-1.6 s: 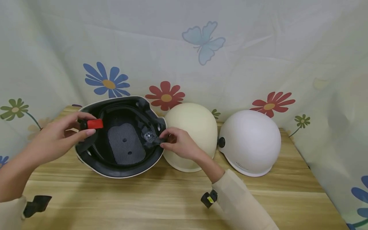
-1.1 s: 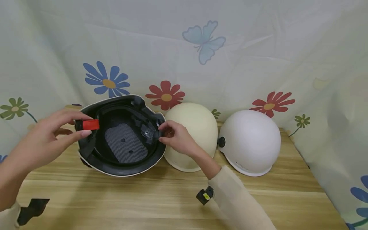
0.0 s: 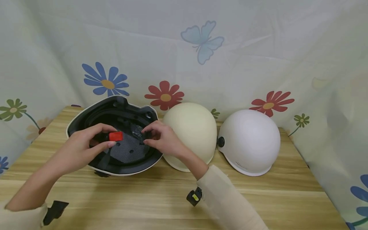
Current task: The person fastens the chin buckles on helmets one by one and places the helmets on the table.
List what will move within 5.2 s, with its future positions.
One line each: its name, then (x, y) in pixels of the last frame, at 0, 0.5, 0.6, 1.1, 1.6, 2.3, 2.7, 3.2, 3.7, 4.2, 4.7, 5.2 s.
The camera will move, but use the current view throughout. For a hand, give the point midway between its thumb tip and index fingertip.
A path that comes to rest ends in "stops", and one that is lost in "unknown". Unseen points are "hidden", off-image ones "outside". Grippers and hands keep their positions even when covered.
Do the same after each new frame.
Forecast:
left hand: (114, 138) (116, 139) (116, 139) (117, 138) (118, 138) (119, 137) (119, 137) (116, 135) (116, 133) (115, 132) (115, 130) (115, 129)
right hand: (141, 137) (138, 137) (138, 137) (135, 138) (136, 140) (133, 140) (133, 138) (133, 137) (132, 137) (133, 136) (131, 136) (129, 138)

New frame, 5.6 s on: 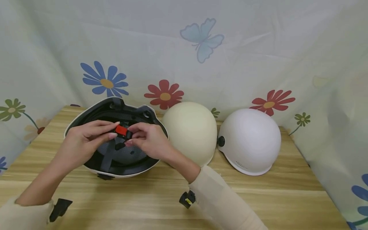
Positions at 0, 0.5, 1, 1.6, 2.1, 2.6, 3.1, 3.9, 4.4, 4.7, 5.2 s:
white helmet with red buckle: (116, 137) (111, 138) (114, 137) (111, 141) (112, 134) (110, 134) (106, 132) (119, 130) (115, 129) stops
left hand: (114, 131) (106, 159) (91, 160) (72, 140) (109, 149) (136, 155) (124, 142) (99, 118) (80, 115) (76, 116) (71, 119)
right hand: (126, 137) (148, 136) (157, 142) (152, 135) (149, 138) (149, 141) (152, 135) (156, 134) (154, 133) (154, 134) (153, 136)

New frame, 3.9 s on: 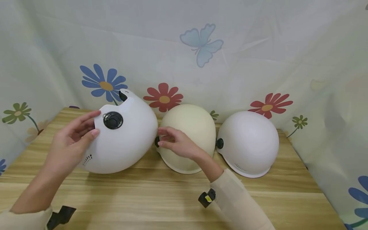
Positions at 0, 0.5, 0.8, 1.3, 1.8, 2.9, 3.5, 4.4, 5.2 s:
white helmet with red buckle: (118, 133) (115, 131) (113, 130) (113, 130) (117, 137) (116, 143) (116, 144) (117, 144) (121, 136)
left hand: (98, 121) (79, 118) (76, 119) (71, 122) (75, 129) (83, 143) (84, 145) (89, 145) (96, 135)
right hand: (155, 136) (153, 135) (153, 136) (153, 138) (154, 136) (151, 143) (149, 146) (146, 149) (145, 151)

